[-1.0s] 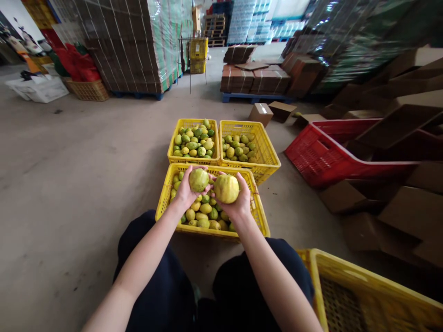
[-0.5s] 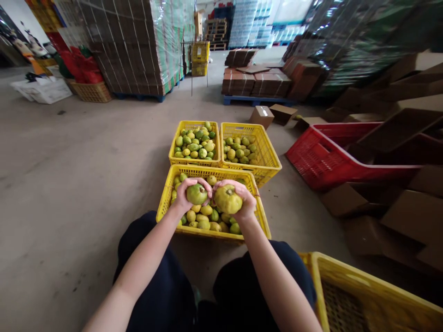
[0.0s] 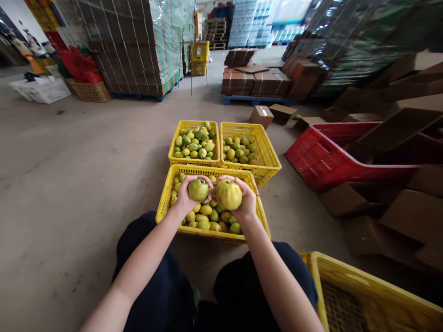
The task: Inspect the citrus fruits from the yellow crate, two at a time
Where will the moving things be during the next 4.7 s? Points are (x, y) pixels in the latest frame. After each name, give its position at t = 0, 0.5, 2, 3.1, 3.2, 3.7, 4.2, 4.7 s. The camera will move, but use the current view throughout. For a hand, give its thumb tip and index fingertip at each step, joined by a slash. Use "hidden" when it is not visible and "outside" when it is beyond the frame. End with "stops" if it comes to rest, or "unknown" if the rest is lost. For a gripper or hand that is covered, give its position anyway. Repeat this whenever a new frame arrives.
small green citrus fruit: (198, 190) (196, 182) (190, 186) (195, 188) (195, 188) (197, 191) (204, 192) (199, 197)
left hand: (196, 175)/(203, 180) (191, 174)/(202, 173) (187, 175)/(196, 177) (191, 180)/(200, 178) (191, 179)/(199, 178) (196, 177)/(202, 182) (201, 181)/(210, 187) (195, 188)/(201, 191)

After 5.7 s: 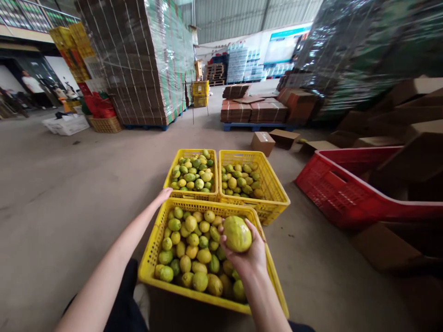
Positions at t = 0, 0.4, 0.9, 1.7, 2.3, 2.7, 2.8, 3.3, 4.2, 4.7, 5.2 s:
large yellow citrus fruit: (237, 233) (216, 248) (235, 239) hidden hidden (250, 288) stops
green oval citrus fruit: hidden hidden hidden hidden hidden (216, 246) (205, 241) (174, 218) (159, 212) (163, 211) (168, 212)
left hand: (177, 187)/(177, 189) (178, 256)/(180, 253) (180, 260)/(179, 255) (176, 254)/(175, 248) (174, 245)/(172, 241) (192, 260)/(193, 234) (200, 262)/(200, 229) (168, 203)/(180, 217) (154, 196)/(163, 206) (158, 196)/(165, 207) (166, 199)/(172, 208)
right hand: (241, 221)/(234, 217) (219, 232)/(216, 235) (240, 227)/(239, 231) (234, 252)/(237, 251) (240, 295)/(237, 286) (209, 236)/(211, 238) (203, 230)/(201, 232) (219, 246)/(217, 249) (222, 260)/(220, 252) (220, 262)/(219, 253) (210, 248)/(218, 249)

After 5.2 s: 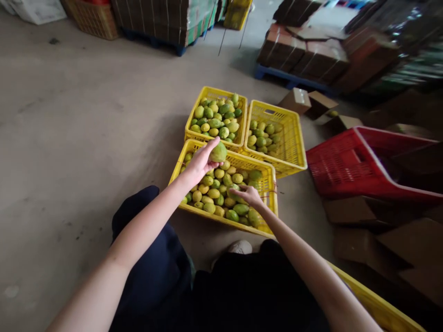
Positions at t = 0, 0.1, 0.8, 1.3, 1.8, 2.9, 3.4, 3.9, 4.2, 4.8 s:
green oval citrus fruit: (217, 152) (222, 156) (246, 183) (246, 179) (246, 178) (247, 178) (247, 178) (243, 175) (230, 176) (225, 176)
large yellow-green citrus fruit: (234, 192) (241, 185) (267, 188) (266, 187) stops
left hand: (219, 137)/(221, 148) (224, 141)/(223, 151) (255, 195)/(253, 175) (253, 189)/(248, 170) (253, 187)/(249, 168) (250, 188)/(253, 169) (252, 189)/(255, 171) (244, 168)/(244, 167) (229, 158)/(238, 170) (228, 164)/(236, 157)
right hand: (230, 190)/(234, 192) (240, 181)/(239, 186) (284, 173)/(267, 175) (280, 174)/(267, 176) (276, 174)/(265, 176) stops

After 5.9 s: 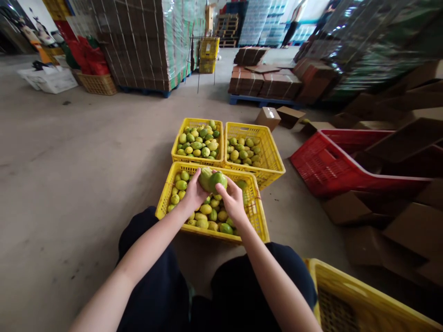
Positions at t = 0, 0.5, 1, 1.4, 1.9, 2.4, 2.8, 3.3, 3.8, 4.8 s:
green oval citrus fruit: (218, 183) (226, 178) (224, 179) (232, 190) (229, 190) (228, 189) (229, 187) (231, 189) (230, 188) (228, 194)
large yellow-green citrus fruit: (206, 179) (207, 181) (201, 179) (203, 180) (209, 183) (209, 182) (210, 180) (212, 187) (204, 184) (207, 192)
left hand: (201, 168)/(210, 168) (204, 167)/(212, 169) (197, 166)/(206, 165) (201, 167)/(207, 166) (207, 169)/(212, 165) (213, 174)/(211, 169) (216, 183)/(212, 164) (218, 193)/(216, 171) (202, 170)/(209, 173) (207, 176)/(213, 179)
right hand: (216, 183)/(213, 174) (218, 182)/(226, 170) (227, 177)/(224, 172) (236, 172)/(228, 182) (233, 171)/(224, 182) (227, 176)/(224, 180) (223, 181)/(225, 179) (220, 183)/(224, 185) (231, 176)/(228, 181) (233, 180)/(226, 186)

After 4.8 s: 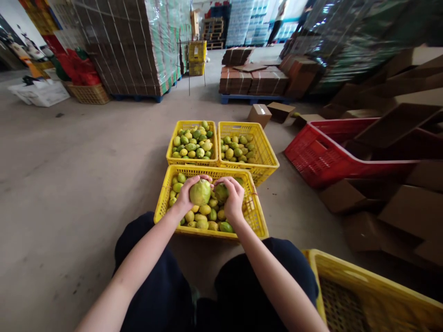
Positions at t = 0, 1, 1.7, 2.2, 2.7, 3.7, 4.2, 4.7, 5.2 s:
green oval citrus fruit: (221, 193) hidden hidden (202, 180) (194, 186) (194, 183) (196, 182) (196, 183) (198, 180)
large yellow-green citrus fruit: (200, 193) (203, 191) (202, 194) (210, 189) (224, 187) (214, 190) (221, 189) (222, 189) (219, 186)
left hand: (199, 176)/(206, 179) (200, 177)/(208, 173) (203, 177)/(209, 172) (201, 173)/(207, 172) (192, 171)/(198, 181) (193, 168)/(194, 172) (190, 169)/(197, 171) (192, 173)/(200, 175) (195, 173)/(199, 173)
right hand: (224, 179)/(218, 185) (203, 188)/(206, 173) (193, 202)/(200, 181) (203, 194)/(208, 175) (234, 173)/(222, 175) (217, 175)/(216, 178) (226, 174)/(219, 178) (226, 180)/(217, 180) (222, 177)/(220, 178)

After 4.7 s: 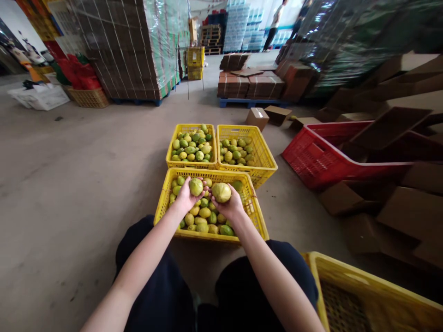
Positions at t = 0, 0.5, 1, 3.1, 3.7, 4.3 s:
green oval citrus fruit: (196, 186) (198, 183) (197, 175) hidden hidden hidden
large yellow-green citrus fruit: (221, 192) (219, 189) (220, 182) (225, 204) (232, 193) hidden
left hand: (192, 176)/(200, 178) (196, 176)/(199, 176) (208, 182)/(197, 170) (195, 201)/(192, 204) (188, 196)/(186, 196) (211, 228)/(208, 223)
right hand: (226, 183)/(217, 184) (222, 180)/(220, 181) (211, 187)/(222, 173) (227, 192)/(223, 195) (234, 175)/(236, 178) (209, 192)/(198, 187)

